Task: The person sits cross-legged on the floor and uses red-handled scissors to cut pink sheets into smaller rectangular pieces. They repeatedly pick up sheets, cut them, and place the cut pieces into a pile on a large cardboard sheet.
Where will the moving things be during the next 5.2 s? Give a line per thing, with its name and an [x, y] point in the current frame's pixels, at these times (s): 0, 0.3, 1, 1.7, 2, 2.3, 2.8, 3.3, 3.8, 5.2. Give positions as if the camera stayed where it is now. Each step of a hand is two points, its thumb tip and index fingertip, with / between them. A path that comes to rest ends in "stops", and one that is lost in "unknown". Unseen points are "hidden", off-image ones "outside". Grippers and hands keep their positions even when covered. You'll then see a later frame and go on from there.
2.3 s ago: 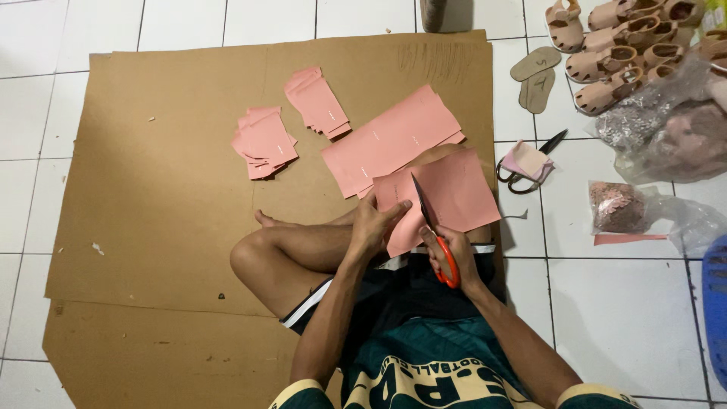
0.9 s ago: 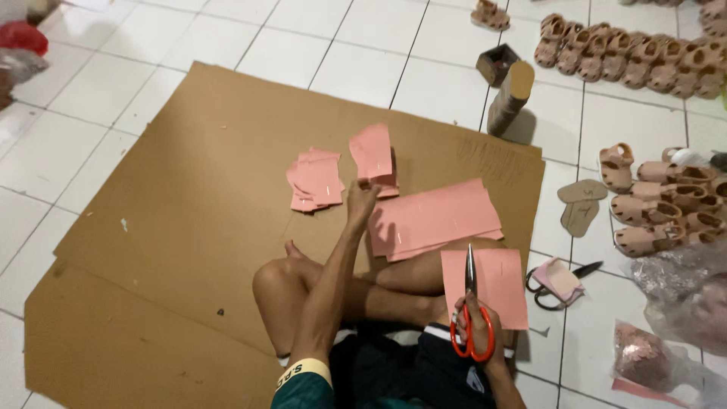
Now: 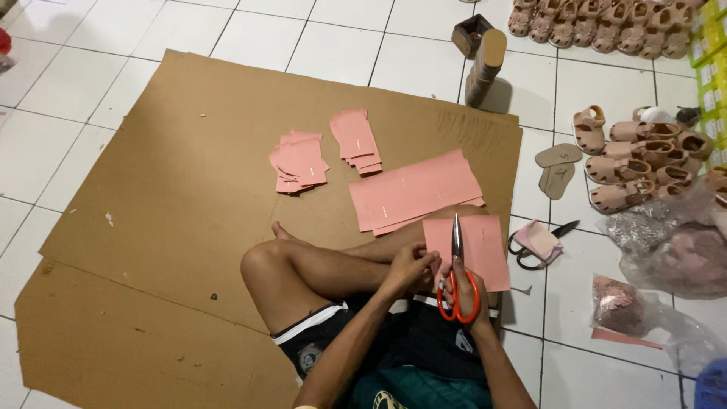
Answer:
red-handled scissors: [457, 273] [458, 241] [456, 265] [461, 271] [458, 286] [465, 337] [456, 298] [467, 297] [458, 303] [462, 267]
pink sheet: [469, 250] [469, 250] [469, 250] [466, 249] [449, 237] [443, 218] [425, 216] [443, 224] [440, 230] [355, 136]
left hand: [439, 247]/[431, 240] [458, 327]/[532, 286] unknown
right hand: [459, 258]/[444, 276] [459, 254]/[444, 272] [460, 257]/[445, 273] [467, 255]/[446, 270] [453, 279]/[443, 288] [455, 327]/[447, 337] [446, 292]/[439, 296] [457, 289]/[445, 296] [449, 292]/[442, 310] [459, 260]/[448, 274]

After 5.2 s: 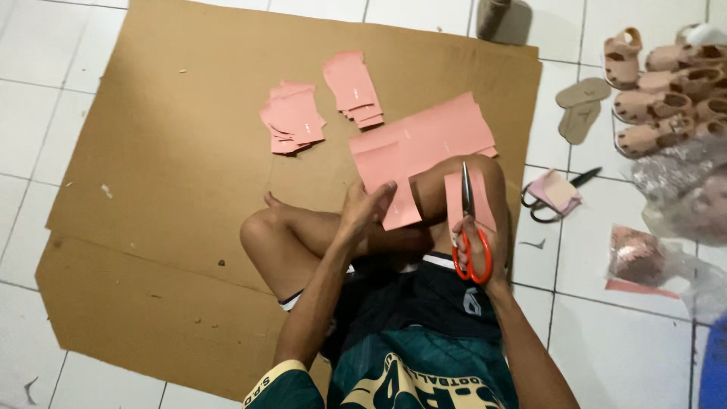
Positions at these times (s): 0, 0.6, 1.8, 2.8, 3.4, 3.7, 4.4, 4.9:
red-handled scissors: [470, 227] [477, 237] [467, 234] [443, 130] [548, 108] [687, 85] [470, 225] [462, 300]
cut pink piece: [386, 182] [295, 113] stops
long pink sheet: [429, 134] [429, 134] [429, 134] [446, 122] [482, 127] [586, 138] [447, 201] [447, 178]
stack of long pink sheets: hidden hidden hidden [392, 168] [405, 145] [410, 137] stops
left hand: [390, 184]/[387, 182] [443, 175]/[437, 146] [382, 157]/[356, 135] [414, 125]/[410, 112] [359, 132]/[356, 116] [379, 145]/[372, 133] [415, 210]/[420, 215] [419, 199]/[420, 193]
right hand: [468, 219]/[456, 234] [486, 234]/[462, 238] [470, 229]/[454, 236] [424, 132]/[437, 135] [528, 106]/[536, 104] [631, 103]/[640, 98] [451, 229]/[478, 218] [456, 290]/[447, 302]

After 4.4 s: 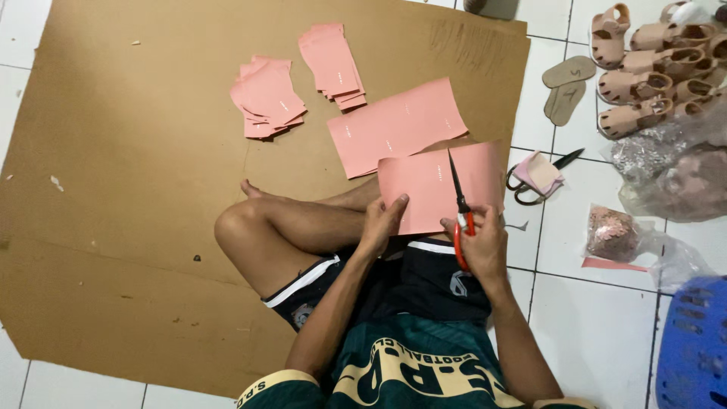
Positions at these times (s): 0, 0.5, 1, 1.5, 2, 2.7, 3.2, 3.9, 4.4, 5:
red-handled scissors: [462, 214] [454, 288] [443, 257] [438, 259] [431, 243] [429, 219] [442, 247] [466, 290] [445, 263] [442, 260]
long pink sheet: [438, 189] [437, 165] [439, 166] [438, 171] [436, 176] [438, 177] [458, 173] [450, 165] [435, 179] [435, 179]
left hand: [403, 197]/[409, 202] [409, 187]/[409, 179] [417, 202]/[408, 169] [411, 202]/[403, 169] [410, 210]/[400, 179] [404, 219]/[391, 184] [355, 83]/[291, 60] [426, 186]/[424, 172] [410, 204]/[403, 185] [408, 205]/[401, 187]
right hand: [443, 218]/[469, 205] [448, 279]/[439, 291] [433, 252]/[424, 259] [428, 252]/[426, 272] [421, 236]/[424, 260] [419, 214]/[422, 236] [442, 239]/[427, 252] [461, 280]/[449, 291] [435, 257]/[427, 263] [432, 254]/[433, 275]

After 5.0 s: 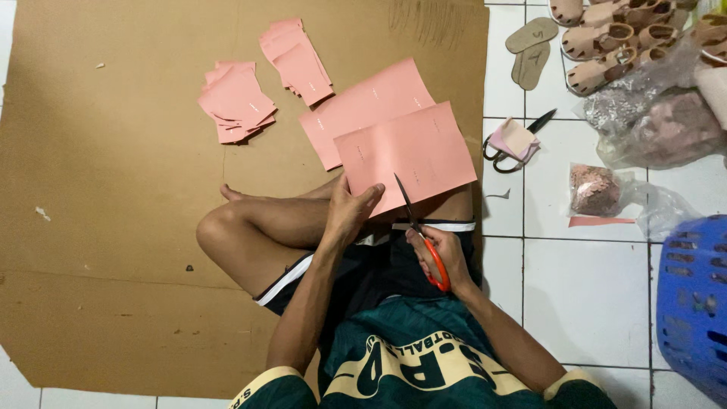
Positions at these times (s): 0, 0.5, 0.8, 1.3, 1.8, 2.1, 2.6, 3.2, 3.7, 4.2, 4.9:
red-handled scissors: [421, 235] [419, 222] [416, 213] [416, 206] [439, 203] [432, 202] [452, 191] [437, 223] [433, 213] stops
long pink sheet: [406, 157] [405, 161] [408, 162] [411, 167] [423, 154] [423, 154] [418, 156] [383, 109] [394, 123] [405, 149] [413, 165]
cut pink piece: hidden hidden hidden hidden [291, 146] [237, 104] [238, 96] stops
left hand: [382, 186]/[374, 170] [380, 187]/[375, 172] [378, 170]/[376, 160] [381, 181]/[377, 172] [294, 157]/[286, 151] [253, 125]/[246, 122] [411, 174]/[414, 172] [381, 139]/[376, 142] [391, 151]/[384, 157] [401, 164]/[394, 167] [404, 164]/[400, 170]
right hand: [410, 231]/[416, 252] [407, 218]/[417, 240] [404, 211]/[408, 228] [402, 202]/[407, 221] [432, 191]/[425, 210] [427, 190]/[418, 209] [456, 175]/[437, 170] [428, 218]/[416, 215] [417, 209]/[417, 218] [422, 214]/[427, 233] [426, 209]/[432, 231]

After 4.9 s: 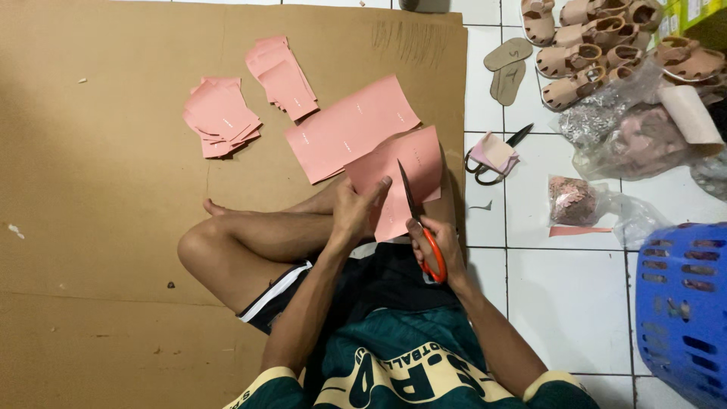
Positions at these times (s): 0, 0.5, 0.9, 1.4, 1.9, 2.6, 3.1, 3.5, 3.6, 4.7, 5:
red-handled scissors: [419, 227] [424, 211] [435, 194] [439, 197] [442, 196] [441, 195] [411, 234] [415, 243] [412, 254] [414, 268] [414, 268]
long pink sheet: [396, 178] [398, 186] [403, 167] [405, 170] [296, 126] [288, 88] stops
cut pink piece: hidden hidden [343, 151] [223, 112] stops
stack of long pink sheets: [352, 126] [352, 126] [352, 126] [352, 126] [352, 126] [352, 126] [337, 120] [352, 115] [349, 107] [407, 172] [412, 158]
small pink and white cloth: [492, 152] [492, 152] [492, 152] [492, 152] [492, 152] [492, 152] [492, 152] [492, 152] [492, 152] [416, 126] [395, 183]
left hand: [387, 178]/[383, 184] [393, 185]/[391, 178] [342, 135]/[337, 141] [392, 150]/[370, 123] [293, 157]/[284, 141] [264, 147]/[259, 147] [304, 139]/[285, 127] [300, 143]/[301, 131] [296, 129]/[296, 120] [371, 155]/[385, 154] [375, 154]/[394, 156]
right hand: [409, 222]/[415, 244] [414, 206]/[417, 230] [433, 183]/[414, 199] [449, 183]/[421, 200] [452, 183]/[425, 197] [444, 180]/[422, 195] [398, 236]/[417, 214] [413, 265]/[421, 230] [413, 280]/[421, 246] [433, 148]/[433, 136] [403, 208]/[394, 193]

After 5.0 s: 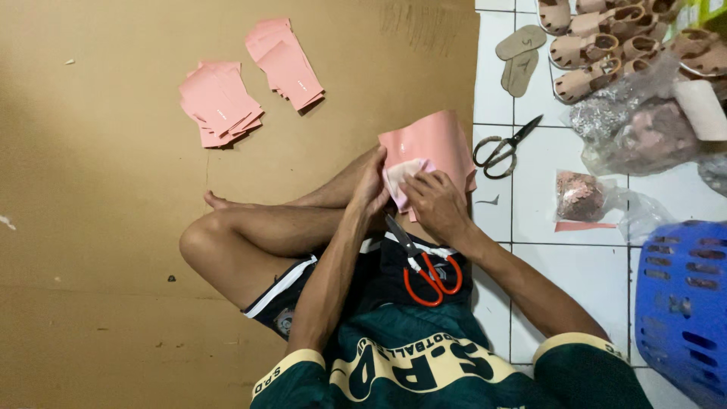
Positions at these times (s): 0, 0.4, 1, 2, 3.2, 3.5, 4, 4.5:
stack of long pink sheets: [427, 156] [413, 178] [417, 174] [413, 169] [414, 180] [420, 187] [415, 195] [414, 196]
small pink and white cloth: [404, 178] [406, 123] [411, 134] [403, 159] [412, 143] [439, 84] [408, 112] [431, 109]
left hand: [382, 147]/[402, 149] [379, 145]/[397, 142] [371, 151]/[394, 146] [366, 146]/[393, 148] [390, 181]/[387, 180] [387, 189]/[382, 192] [384, 193]/[384, 183] [375, 197]/[375, 188]
right hand: [412, 204]/[402, 189] [411, 141]/[413, 131] [418, 153]/[412, 140] [412, 173]/[407, 161] [421, 160]/[417, 152] [442, 99]/[432, 96] [417, 134]/[414, 133] [428, 131]/[422, 123]

